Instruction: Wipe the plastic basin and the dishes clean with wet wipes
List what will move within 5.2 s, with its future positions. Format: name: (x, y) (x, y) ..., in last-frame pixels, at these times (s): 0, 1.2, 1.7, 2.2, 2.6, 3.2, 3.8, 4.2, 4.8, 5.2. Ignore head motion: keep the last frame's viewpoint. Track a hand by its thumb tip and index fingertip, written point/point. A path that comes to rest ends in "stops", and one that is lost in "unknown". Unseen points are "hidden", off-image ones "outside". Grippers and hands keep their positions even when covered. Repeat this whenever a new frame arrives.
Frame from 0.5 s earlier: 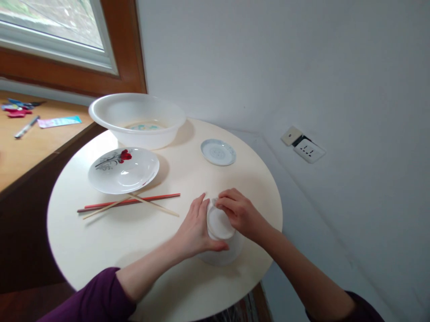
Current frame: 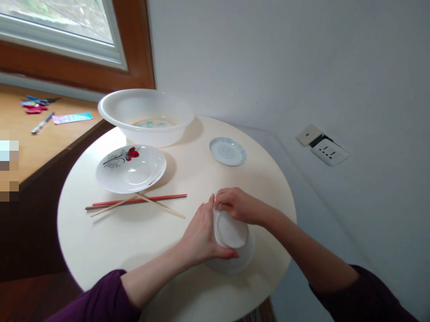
plain white bowl: (230, 237) (229, 237) (233, 240) (230, 239) (231, 240) (232, 238) (226, 233) stops
folded white wet wipe: (218, 207) (249, 242) (261, 242) (258, 239) (248, 258) (232, 266) (249, 252) (244, 220) (236, 203) (239, 206)
left hand: (233, 256)/(216, 196) (231, 252)/(221, 205) (231, 257)/(246, 210) (234, 269)/(245, 222) (231, 276)/(244, 220) (226, 278)/(245, 221) (217, 253)/(220, 203) (229, 250)/(221, 206) (229, 254)/(216, 206) (227, 251)/(217, 206)
right hand: (220, 206)/(217, 216) (253, 245)/(248, 243) (265, 242)/(260, 240) (260, 244)/(254, 242) (252, 265)/(245, 260) (243, 273)/(234, 268) (250, 252)/(245, 252) (244, 220)/(239, 220) (238, 206)/(232, 207) (238, 217)/(231, 224)

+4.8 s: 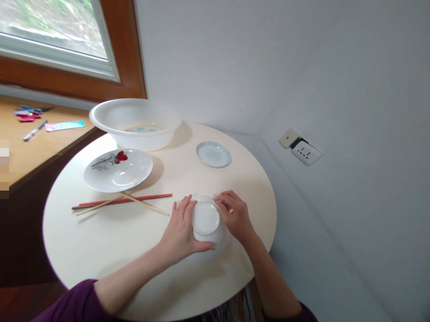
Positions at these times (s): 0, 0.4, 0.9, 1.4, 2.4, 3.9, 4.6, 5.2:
plain white bowl: (205, 224) (205, 227) (205, 228) (206, 234) (235, 251) (179, 194) (181, 218) (172, 212)
folded white wet wipe: (216, 199) (219, 202) (222, 206) (226, 210) (262, 239) (277, 225) (242, 232) (182, 251)
left hand: (210, 248)/(199, 203) (209, 245)/(199, 202) (210, 248)/(197, 201) (183, 236)/(181, 216) (225, 270)/(220, 225) (168, 214)/(172, 204) (152, 252)/(167, 231) (147, 244)/(157, 226)
right hand: (218, 201)/(213, 203) (218, 212)/(212, 218) (201, 209)/(196, 215) (228, 209)/(227, 208) (267, 238)/(265, 237) (285, 217)/(281, 215) (247, 222)/(245, 217) (186, 249)/(178, 258)

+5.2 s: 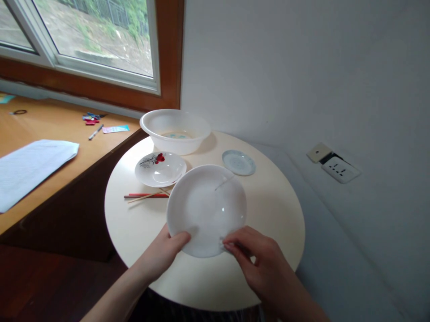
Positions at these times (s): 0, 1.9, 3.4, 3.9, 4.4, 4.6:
plain white bowl: (207, 210) hidden (240, 158) stops
white bowl with red flower pattern: (161, 169) (161, 169) (161, 169) (161, 170) (167, 183) (186, 212)
folded white wet wipe: (224, 243) hidden hidden hidden (254, 233) (246, 225)

